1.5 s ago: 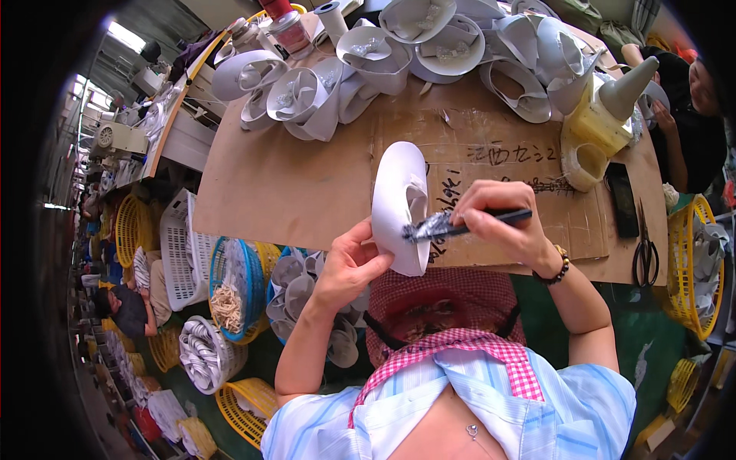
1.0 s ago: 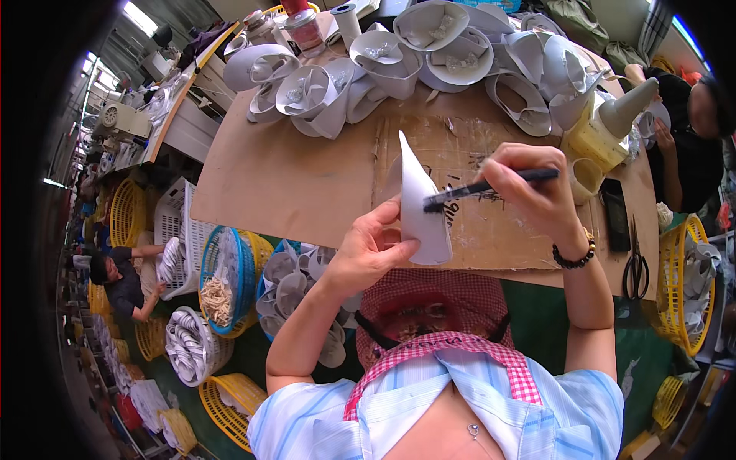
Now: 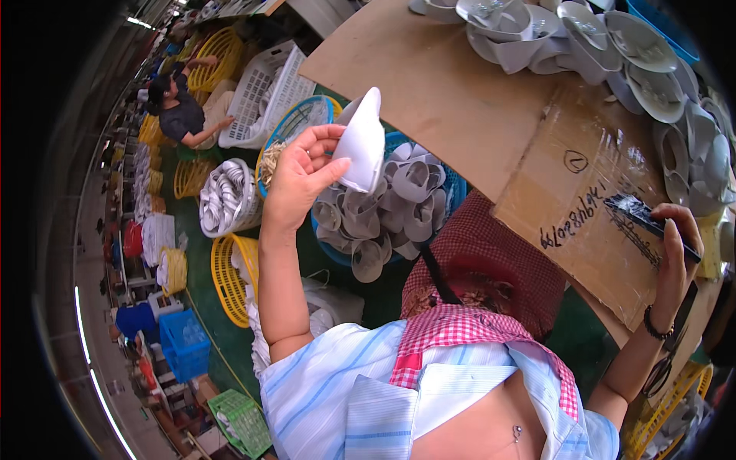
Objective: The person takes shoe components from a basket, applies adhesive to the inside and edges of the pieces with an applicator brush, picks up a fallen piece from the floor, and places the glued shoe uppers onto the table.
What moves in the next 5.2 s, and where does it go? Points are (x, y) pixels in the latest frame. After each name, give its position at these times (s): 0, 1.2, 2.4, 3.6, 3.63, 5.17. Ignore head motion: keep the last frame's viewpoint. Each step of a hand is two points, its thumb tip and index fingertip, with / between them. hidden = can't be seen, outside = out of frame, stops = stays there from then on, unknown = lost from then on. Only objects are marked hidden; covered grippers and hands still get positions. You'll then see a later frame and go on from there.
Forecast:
black glue brush: (651, 224) (567, 90) (643, 244) (657, 279) (668, 283) (651, 194)
white shoe upper: (495, 16) (495, 16) (621, 209) (617, 198) (609, 190) (603, 170)
left hand: (346, 166)/(341, 134) (357, 122)/(365, 121) (571, 71)/(580, 61) (592, 166)/(584, 153) (593, 161)/(589, 149) (592, 131)/(604, 116)
right hand: (670, 219)/(661, 208) (564, 96)/(563, 61) (628, 244)/(641, 217) (646, 272)/(659, 241) (660, 273)/(676, 244) (645, 190)/(642, 184)

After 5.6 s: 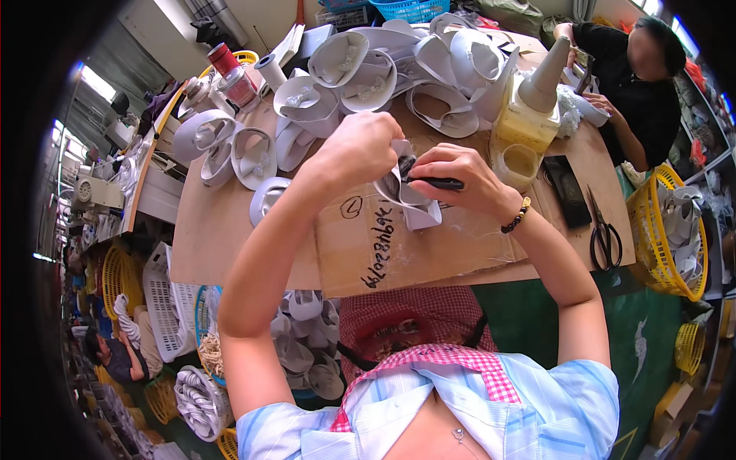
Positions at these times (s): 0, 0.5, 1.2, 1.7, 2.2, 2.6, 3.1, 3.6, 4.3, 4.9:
black glue brush: (430, 179) (442, 197) (527, 156) (427, 252) (379, 242) (491, 135) (507, 197) (459, 182) (467, 198) (473, 234)
white shoe upper: (408, 190) (383, 211) (352, 182) (376, 232) (376, 235) (378, 232) (401, 234) (392, 237) (226, 339) (304, 294)
left hand: (383, 145)/(395, 140) (343, 200)/(348, 182) (318, 235)/(320, 213) (380, 287)/(388, 267) (396, 289)/(385, 277) (347, 245)/(338, 223) (381, 249)/(385, 234) (378, 253)/(387, 237) (221, 357)/(219, 347) (298, 307)/(295, 299)
right hand: (420, 188)/(418, 178) (426, 198)/(426, 209) (525, 141)/(523, 153) (430, 261)/(427, 253) (369, 245)/(376, 236) (480, 124)/(487, 125) (516, 195)/(508, 187) (457, 179)/(464, 177) (484, 178)/(482, 188) (483, 217)/(486, 225)

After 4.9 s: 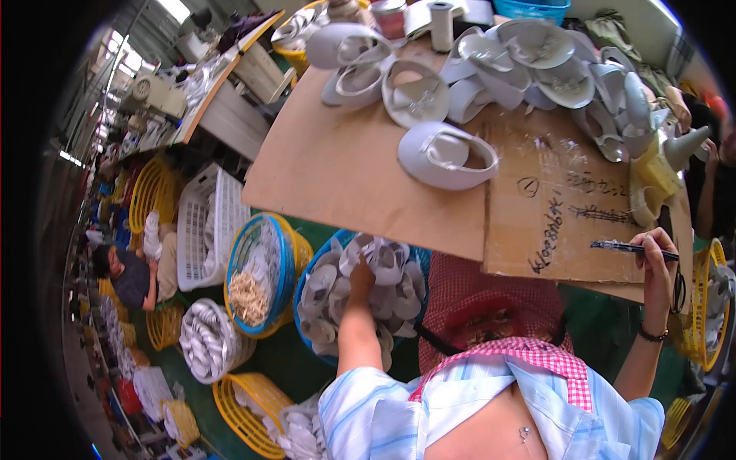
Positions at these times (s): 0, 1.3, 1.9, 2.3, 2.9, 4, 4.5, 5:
black glue brush: (634, 248) (610, 238) (622, 199) (459, 140) (268, 157) hidden hidden hidden
white shoe upper: (447, 155) (557, 202) (556, 159) (551, 162) stops
left hand: (367, 270)/(364, 260) (560, 222)/(560, 219) (497, 247)/(495, 260) (419, 297)/(417, 293) (376, 243)/(372, 238) (374, 195)/(367, 197) (377, 208)/(366, 194) (380, 207)/(367, 193)
right hand: (648, 238)/(643, 244) (602, 243)/(604, 230) (615, 206)/(601, 156) (456, 148)/(431, 130) (267, 164)/(255, 156) (280, 161)/(266, 151) (279, 164)/(268, 154) (276, 174)/(266, 166)

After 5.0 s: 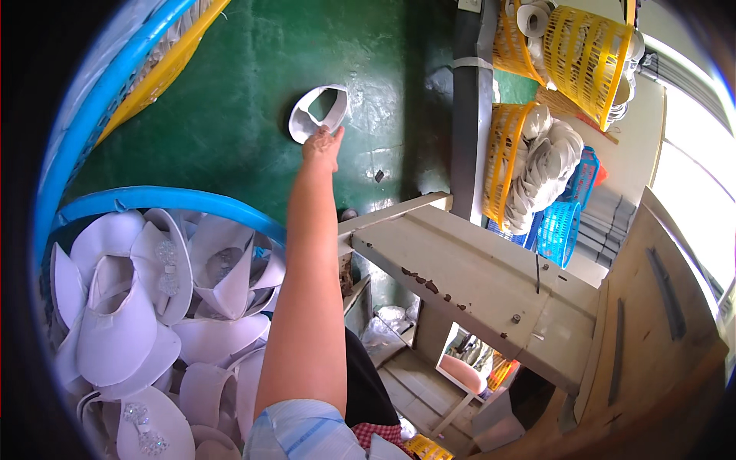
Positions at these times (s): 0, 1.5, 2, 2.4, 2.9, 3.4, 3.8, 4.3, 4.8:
white shoe upper: (511, 458) (511, 458) (511, 458) (511, 458) (512, 459) outside outside outside (479, 453)
white shoe upper: (319, 114) (257, 284) outside hidden hidden hidden hidden hidden hidden
left hand: (324, 167)/(341, 126) (280, 280)/(251, 232) (308, 450)/(302, 437) outside outside outside outside outside outside

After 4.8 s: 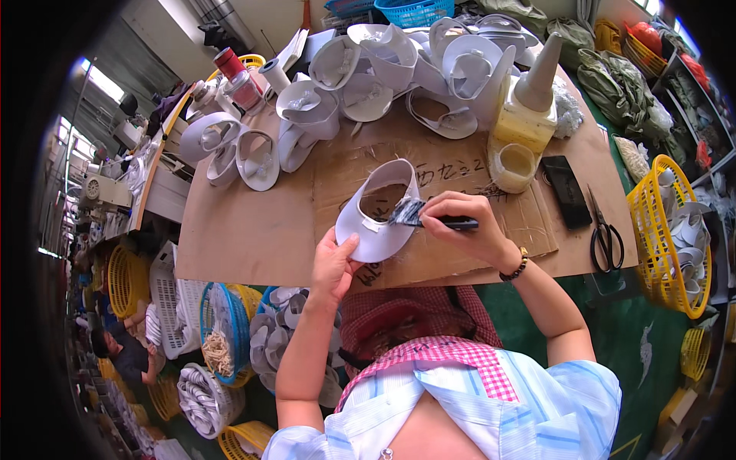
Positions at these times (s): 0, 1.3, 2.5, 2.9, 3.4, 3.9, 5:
black glue brush: (435, 219) (507, 128) (446, 193) (532, 162) (438, 172) (484, 181) (436, 163)
white shoe upper: (378, 212) (384, 203) (410, 201) (419, 170) (420, 171) (387, 204) (370, 219)
left hand: (354, 233)/(353, 221) (350, 226)/(354, 192) (392, 254)/(392, 241) (389, 206)/(399, 194) (393, 182)/(407, 168) (350, 243)/(351, 233) (323, 262)/(320, 254)
right hand: (440, 219)/(436, 214) (493, 118)/(499, 128) (437, 199)/(442, 198) (534, 153)/(528, 162) (429, 180)/(432, 178) (482, 165)/(484, 185) (434, 152)/(426, 167)

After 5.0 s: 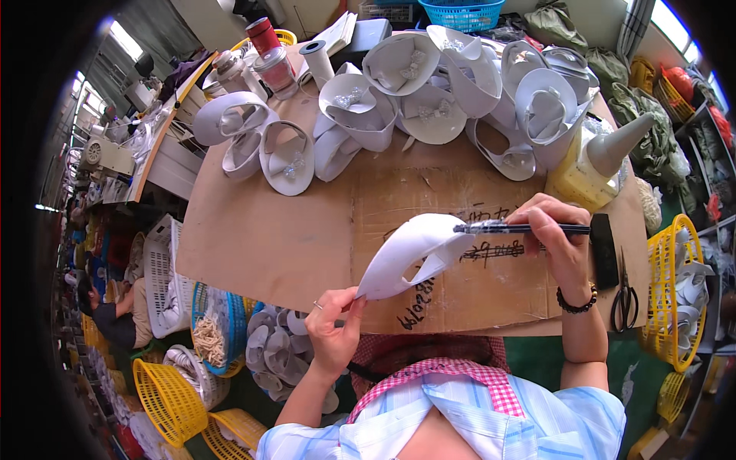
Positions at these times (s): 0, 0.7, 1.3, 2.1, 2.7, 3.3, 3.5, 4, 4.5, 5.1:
black glue brush: (521, 229) (518, 216) (516, 255) (591, 259) (594, 232) (451, 245) (440, 283) (469, 244) (549, 243) (543, 242)
white shoe upper: (414, 253) (239, 360) (249, 339) hidden hidden hidden hidden hidden hidden hidden
white shoe upper with bow: (286, 158) (286, 158) (286, 158) (288, 154) (404, 250) (405, 252) (402, 255) (397, 256) (462, 235) (454, 241)
left hand: (361, 298)/(359, 289) (242, 365)/(237, 361) (257, 331)/(259, 337) (316, 184)/(295, 157) (388, 301)/(401, 284) (398, 307)/(404, 293) (387, 314)/(395, 299) (388, 307)/(392, 296) (418, 239)/(426, 236) (405, 264)/(418, 255)
right hand: (523, 217)/(508, 229) (562, 205)/(540, 210) (536, 242)/(524, 250) (606, 252)/(594, 262) (596, 219)/(594, 228) (443, 247)/(445, 239) (433, 272)/(436, 273) (474, 237)/(469, 244) (554, 240)/(548, 240) (543, 239)/(538, 241)

